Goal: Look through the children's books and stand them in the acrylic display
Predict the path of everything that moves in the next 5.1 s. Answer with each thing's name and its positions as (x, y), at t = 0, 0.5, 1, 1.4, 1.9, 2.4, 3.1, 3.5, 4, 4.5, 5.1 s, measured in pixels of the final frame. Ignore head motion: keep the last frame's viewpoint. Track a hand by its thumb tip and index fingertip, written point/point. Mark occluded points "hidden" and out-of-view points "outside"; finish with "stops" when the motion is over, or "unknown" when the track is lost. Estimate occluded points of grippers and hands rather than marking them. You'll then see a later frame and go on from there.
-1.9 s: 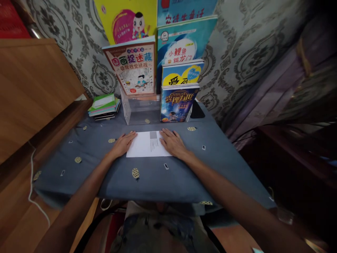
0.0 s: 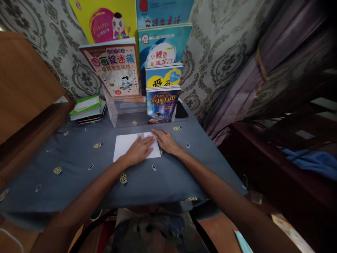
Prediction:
white booklet with grey markings: (137, 146) (134, 146) (135, 168) (143, 183) (141, 149) stops
left hand: (152, 149)/(155, 141) (145, 163)/(146, 149) (125, 200)/(145, 175) (131, 204)/(144, 200) (126, 135)/(125, 129) (131, 147)/(133, 140) (131, 145)/(133, 137) (139, 150)/(146, 143) (143, 163)/(154, 158) (134, 142)/(139, 136) (134, 143)/(139, 136)
right hand: (157, 137)/(150, 131) (155, 141)/(150, 137) (159, 182)/(154, 172) (166, 216)/(158, 194) (153, 149)/(156, 157) (138, 147)/(131, 139) (154, 139)/(148, 134) (152, 140)/(148, 134) (152, 141)/(148, 134) (138, 160)/(135, 151) (158, 192)/(150, 173)

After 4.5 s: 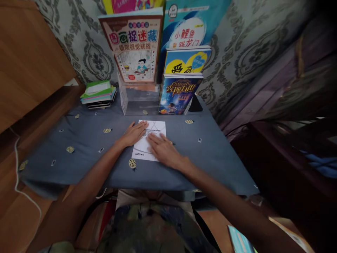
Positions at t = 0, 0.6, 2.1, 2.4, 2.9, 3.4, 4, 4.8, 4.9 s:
white booklet with grey markings: (150, 140) (150, 140) (150, 140) (154, 141) (151, 135) (148, 131) (149, 121) (146, 120) (145, 118)
left hand: (144, 131)/(149, 125) (144, 131)/(149, 125) (136, 122)/(134, 115) (141, 123)/(140, 122) (140, 121)/(142, 123) (136, 117)/(139, 118) (140, 126)/(143, 122) (133, 120)/(137, 118) (132, 122)/(135, 118)
right hand: (148, 148)/(144, 140) (167, 180)/(159, 162) (156, 130)/(155, 124) (156, 130)/(155, 124) (160, 125)/(159, 121) (161, 123)/(161, 120) (164, 120)/(161, 119) (157, 123)/(152, 125) (157, 121)/(154, 121)

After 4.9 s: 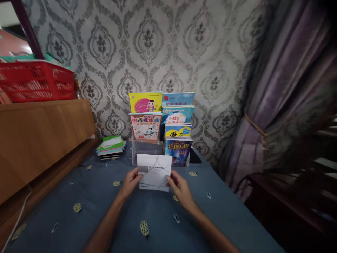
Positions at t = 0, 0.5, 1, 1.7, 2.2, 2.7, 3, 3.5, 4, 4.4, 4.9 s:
white booklet with grey markings: (154, 173) (150, 149) (148, 119) (145, 129) stops
left hand: (145, 177)/(146, 173) (137, 150)/(139, 151) (135, 122)/(137, 123) (134, 128)/(133, 127) (135, 127)/(136, 127) (137, 127)/(136, 128) (137, 124)/(137, 125) stops
right hand: (166, 177)/(162, 177) (162, 151)/(159, 151) unknown

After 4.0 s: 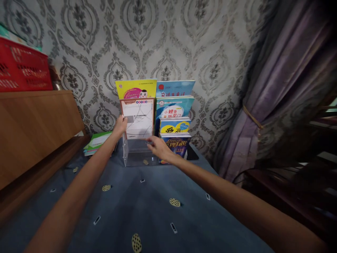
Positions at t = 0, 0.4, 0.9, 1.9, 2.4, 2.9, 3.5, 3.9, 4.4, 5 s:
white booklet with grey markings: (139, 119) (139, 120) (138, 122) (138, 126) stops
green children's puzzle book: (98, 141) (98, 141) (98, 141) (98, 141) (98, 141) (98, 141) (101, 141) (101, 143) (99, 157) (136, 209)
left hand: (128, 118)/(128, 118) (126, 119)/(128, 119) (126, 120)/(126, 119) (119, 182)/(122, 179) (119, 186)/(122, 184) (119, 187)/(122, 184) (111, 151)/(107, 141) (100, 154)/(104, 146) (100, 169)/(105, 166) (145, 245)/(146, 234)
right hand: (149, 145)/(144, 141) (150, 163)/(146, 161) (154, 186)/(148, 183) (162, 201)/(157, 197) (160, 201)/(156, 199) (161, 205)/(155, 202) (141, 187)/(137, 186) (142, 186)/(138, 187) (143, 187)/(137, 187) (148, 183)/(143, 182)

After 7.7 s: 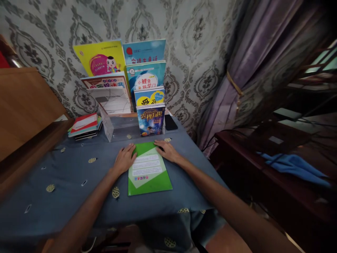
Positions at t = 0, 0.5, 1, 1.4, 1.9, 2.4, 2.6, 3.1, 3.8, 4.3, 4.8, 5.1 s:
green children's puzzle book: (147, 167) (147, 167) (147, 167) (147, 167) (147, 167) (147, 167) (147, 167) (147, 167) (147, 167) (147, 167) (148, 181) (149, 173)
left hand: (135, 153)/(136, 146) (154, 150)/(157, 146) (167, 189)/(173, 178) (167, 186)/(173, 177) (164, 184)/(174, 179) (135, 195)/(145, 186) (140, 234)/(152, 225) (153, 232)/(163, 236) (136, 195)/(143, 186) (158, 195)/(157, 175) (143, 219)/(154, 206) (139, 190)/(148, 182)
right hand: (156, 148)/(152, 143) (160, 143)/(153, 139) (158, 146)/(153, 139) (159, 147)/(153, 142) (158, 149)/(154, 144) (158, 151)/(152, 148) (156, 168)/(149, 162) (155, 209)/(145, 206) (170, 192)/(159, 181) (167, 188)/(159, 180) (174, 218)/(162, 201) (168, 175)/(159, 170)

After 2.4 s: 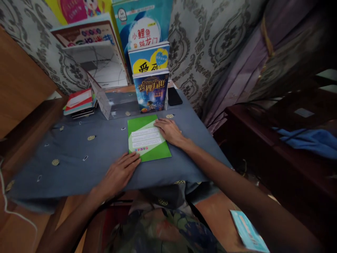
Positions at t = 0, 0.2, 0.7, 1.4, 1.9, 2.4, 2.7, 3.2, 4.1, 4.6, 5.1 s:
green children's puzzle book: (147, 138) (147, 138) (147, 138) (147, 138) (147, 138) (147, 157) (146, 149) (145, 131) (147, 138) stops
left hand: (133, 169)/(144, 162) (139, 200)/(150, 193) (149, 200)/(158, 204) (135, 170)/(142, 161) (157, 169)/(156, 152) (141, 190)/(151, 179) (131, 168)/(142, 159) (134, 97)/(133, 102) (132, 127)/(135, 122) stops
right hand: (159, 127)/(152, 125) (155, 144)/(148, 139) (152, 182)/(143, 180) (169, 166)/(157, 157) (166, 163)/(157, 156) (170, 189)/(159, 175) (167, 152)/(158, 147) (159, 125)/(164, 132) (161, 126)/(158, 128) (139, 127)/(133, 121) (157, 121)/(152, 117)

